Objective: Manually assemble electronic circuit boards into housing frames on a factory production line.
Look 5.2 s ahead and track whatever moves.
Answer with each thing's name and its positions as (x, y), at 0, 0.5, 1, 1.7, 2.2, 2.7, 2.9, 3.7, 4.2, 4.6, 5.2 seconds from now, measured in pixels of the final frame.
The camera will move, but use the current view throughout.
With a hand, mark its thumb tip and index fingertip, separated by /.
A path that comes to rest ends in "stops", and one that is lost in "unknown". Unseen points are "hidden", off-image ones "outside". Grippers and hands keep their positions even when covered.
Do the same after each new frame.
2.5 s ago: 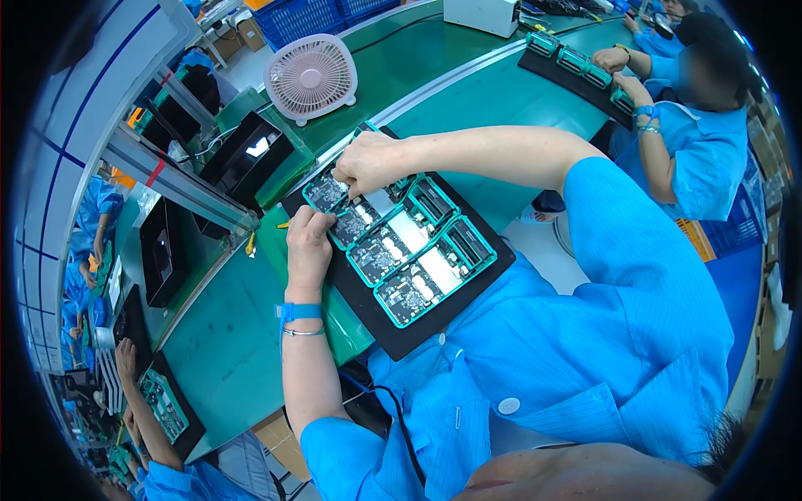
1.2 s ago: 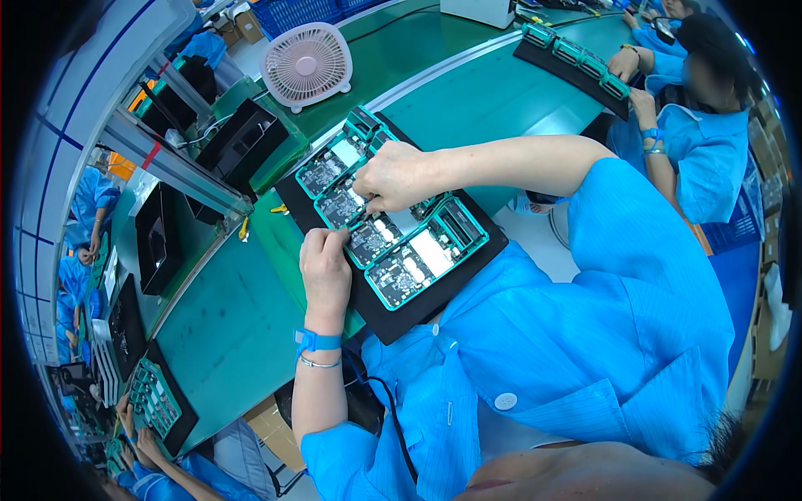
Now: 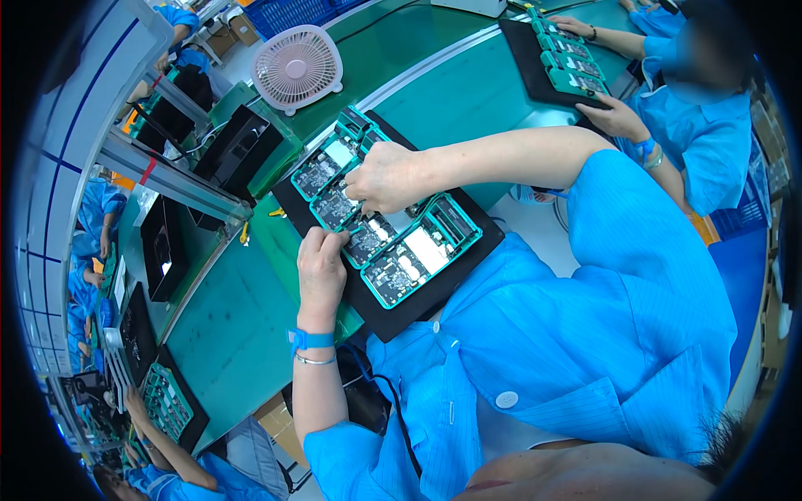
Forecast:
metal tweezers: (352, 217) (382, 250) stops
left hand: (340, 245)/(345, 241) (360, 276)/(366, 264) stops
right hand: (370, 211)/(369, 195) (396, 243)/(399, 224) (400, 236)/(405, 216) (398, 242)/(397, 223) stops

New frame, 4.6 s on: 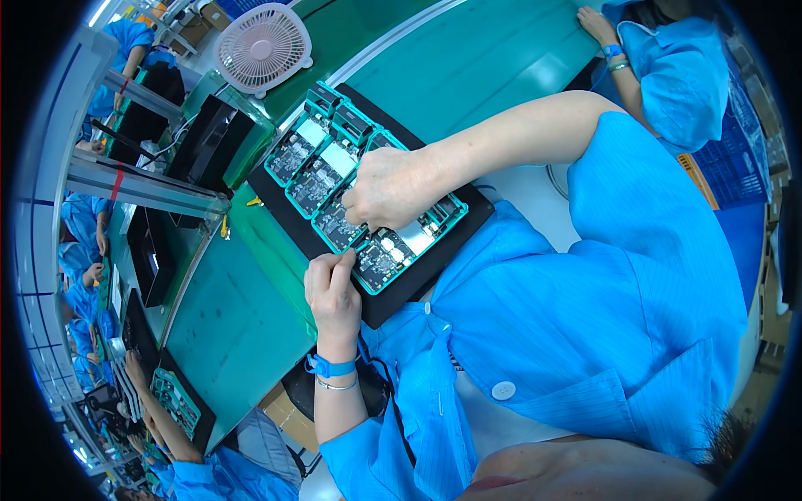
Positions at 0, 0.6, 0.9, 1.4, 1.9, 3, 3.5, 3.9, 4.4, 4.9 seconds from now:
black tray with four teal circuit board housings: (365, 198) (365, 198) (365, 198) (359, 198) (378, 170) (362, 159) stops
metal tweezers: (361, 238) (361, 236) (364, 207) (481, 206) (510, 253) (259, 278) (253, 282) (252, 288) (255, 290) (255, 283)
small teal pry tool: hidden (356, 251) (336, 256) (310, 263) hidden hidden hidden (191, 241) (193, 247) (195, 255)
left hand: (344, 272)/(351, 254) (349, 262)/(352, 258) (331, 268)/(334, 259) (305, 274)/(299, 252) (327, 256)/(307, 217) (211, 244)/(200, 230) (206, 248)/(196, 235) (205, 249)/(195, 237) (204, 257)/(193, 245) (204, 261)/(194, 248)
right hand: (377, 229)/(373, 213) (376, 229)/(373, 215) (377, 208)/(377, 191) (479, 214)/(495, 221) (485, 246)/(490, 228) (274, 280)/(273, 267) (270, 283)/(269, 271) (269, 288)/(268, 276) (265, 290)/(266, 279) (274, 288)/(271, 277)

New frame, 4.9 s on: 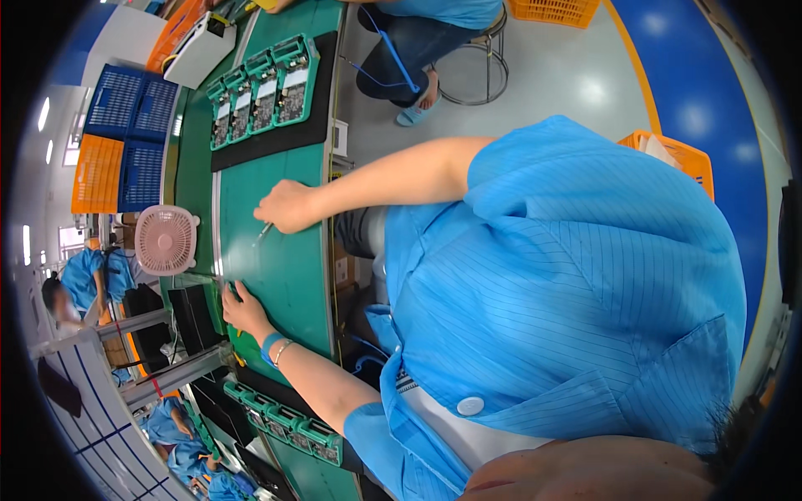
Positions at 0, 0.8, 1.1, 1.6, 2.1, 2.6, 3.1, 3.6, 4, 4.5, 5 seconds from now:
black tray with four teal circuit board housings: (288, 420) (288, 420) (288, 420) (288, 420) (312, 394) (304, 306) (327, 283) stops
metal tweezers: (264, 230) (268, 222) (256, 237) (259, 362) (247, 346) (243, 245) (191, 235) (220, 289) (232, 318) stops
small teal pry tool: (229, 287) hidden hidden (317, 472) (323, 443) (298, 379) (227, 322) (226, 305) (237, 332) hidden hidden
left hand: (237, 283)/(227, 285) (250, 298)/(241, 298) (311, 286)/(288, 280) (317, 465)/(317, 470) (317, 435)/(319, 439) (302, 366)/(292, 370) (234, 326)/(226, 326) (227, 313)/(224, 311) (240, 338)/(237, 337) stops
right hand: (279, 221)/(273, 218) (273, 224)/(271, 226) (259, 252)/(270, 252) (267, 374)/(273, 367) (264, 363)/(265, 358) (255, 270)/(257, 255) (196, 234)/(202, 228) (219, 281)/(218, 276) (234, 312)/(230, 300) stops

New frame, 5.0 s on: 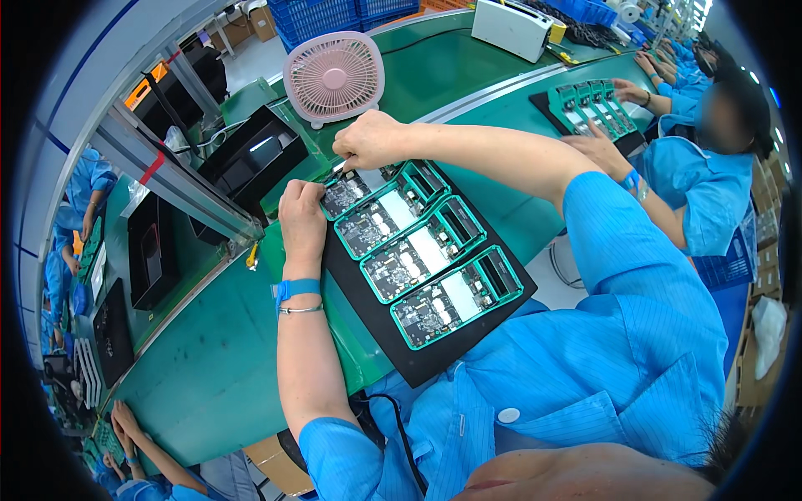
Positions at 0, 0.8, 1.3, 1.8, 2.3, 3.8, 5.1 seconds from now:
metal tweezers: (337, 168) (336, 169) (336, 167) (337, 169) (356, 208) (355, 212) (381, 251)
left hand: (318, 194)/(319, 191) (317, 193)/(318, 191) (318, 195)/(318, 193) (320, 202)/(318, 201) (336, 227)/(336, 225) (335, 232)/(338, 230) (362, 276)/(366, 273)
right hand: (349, 171)/(357, 156) (348, 172)/(356, 157) (348, 173)/(358, 157) (349, 175)/(358, 159) (369, 201)/(384, 182) (370, 211)/(379, 191) (398, 246)/(413, 226)

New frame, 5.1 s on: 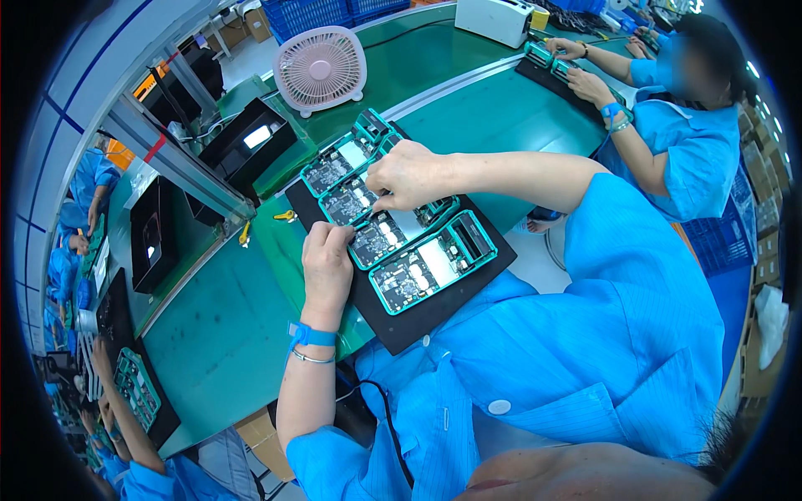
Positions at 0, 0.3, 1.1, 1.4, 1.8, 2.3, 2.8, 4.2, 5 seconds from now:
metal tweezers: (363, 215) (362, 218) (362, 217) (361, 218) (368, 217) (392, 259) (389, 262) (387, 263) (419, 198)
small teal pry tool: (356, 228) (355, 229) (359, 236) (360, 239) (362, 243) (382, 271) hidden hidden hidden
left hand: (346, 238)/(349, 234) (345, 241)/(349, 237) (344, 243)/(349, 238) (343, 242)/(349, 236) (349, 255)/(354, 252) (370, 283)/(375, 277) (367, 290)/(376, 279) (368, 291)/(379, 281) (337, 310)/(316, 265)
right hand: (379, 210)/(392, 192) (379, 214)/(390, 195) (379, 216)/(383, 198) (379, 217)/(385, 199) (385, 221)/(392, 202) (410, 252)/(418, 233) (409, 256)/(412, 239) (410, 257)/(410, 241) (417, 212)/(431, 195)

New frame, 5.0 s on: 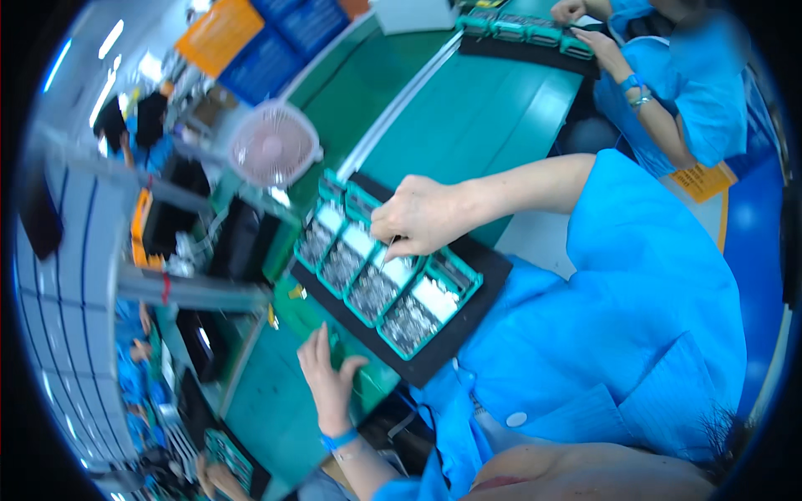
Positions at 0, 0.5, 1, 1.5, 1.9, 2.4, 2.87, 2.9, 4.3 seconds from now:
black tray with four teal circuit board housings: (393, 276) (386, 320) (405, 269) stops
black tray with four teal circuit board housings: (233, 461) (233, 461) (233, 461) (233, 461) (233, 461) (233, 461) (233, 461) (233, 461) (267, 422)
metal tweezers: (388, 248) (357, 263) (263, 342) (257, 328) (253, 322) (255, 305) (261, 304) (262, 307) (252, 382)
small teal pry tool: hidden (346, 314) hidden hidden hidden hidden hidden hidden (252, 452)
left hand: (363, 359)/(330, 330) (382, 339)/(340, 301) (366, 272)/(359, 249) (309, 296)/(296, 276) (306, 300)/(296, 285) (304, 303)/(295, 292) (299, 304)/(296, 297) (298, 306)/(295, 299) (257, 452)/(254, 454)
right hand: (392, 261)/(398, 240) (348, 290)/(367, 264) (272, 344)/(270, 327) (262, 335)/(271, 318) (257, 325)/(269, 309) (258, 309)/(273, 295) (263, 307)/(278, 293) (262, 309)/(277, 295) (260, 398)/(270, 398)

